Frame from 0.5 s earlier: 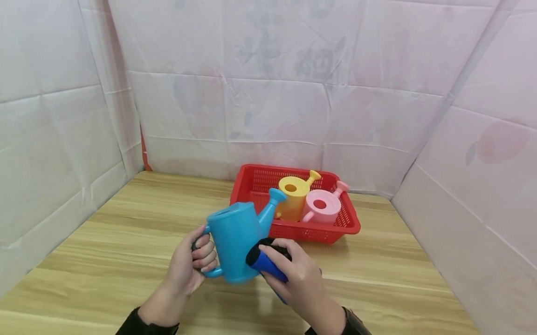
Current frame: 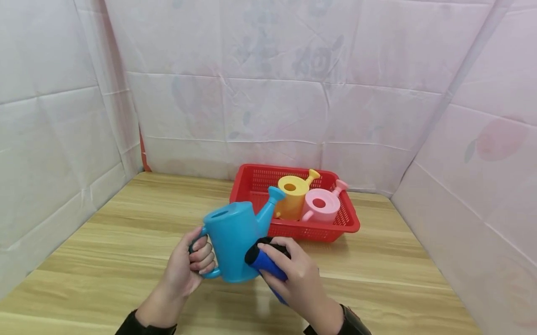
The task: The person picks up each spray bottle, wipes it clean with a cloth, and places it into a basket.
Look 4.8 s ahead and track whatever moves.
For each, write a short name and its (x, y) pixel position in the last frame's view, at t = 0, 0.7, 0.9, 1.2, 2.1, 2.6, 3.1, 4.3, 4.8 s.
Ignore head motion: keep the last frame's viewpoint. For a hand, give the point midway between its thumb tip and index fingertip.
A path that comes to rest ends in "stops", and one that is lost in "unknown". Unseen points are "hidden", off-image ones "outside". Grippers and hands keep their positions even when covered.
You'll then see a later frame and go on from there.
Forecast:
blue watering can: (236, 242) (241, 252) (232, 244) (224, 238) (237, 257) (222, 242) (233, 252) (248, 270) (235, 263)
blue and black cloth: (269, 263) (275, 258) (274, 267) (271, 277) (279, 261) (274, 280) (275, 266) (297, 233) (276, 264)
left hand: (201, 243) (205, 250) (195, 245) (186, 242) (199, 256) (181, 247) (194, 255) (206, 269) (192, 265)
right hand: (266, 262) (271, 246) (269, 255) (267, 265) (276, 242) (270, 262) (272, 249) (292, 231) (276, 261)

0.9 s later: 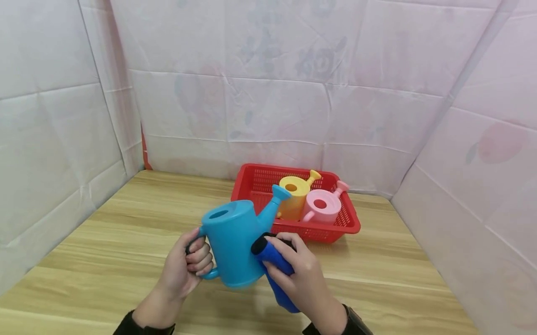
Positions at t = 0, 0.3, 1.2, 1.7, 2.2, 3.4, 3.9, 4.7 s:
blue watering can: (235, 244) (227, 238) (240, 257) (224, 241) (235, 252) (250, 270) (237, 263) (248, 265)
blue and black cloth: (277, 267) (274, 277) (282, 262) (277, 280) (277, 266) (300, 234) (279, 264) (292, 231)
left hand: (198, 244) (189, 241) (201, 256) (183, 246) (197, 254) (208, 269) (194, 264) (208, 264)
right hand: (271, 255) (269, 265) (279, 242) (272, 262) (274, 249) (295, 232) (279, 261) (288, 228)

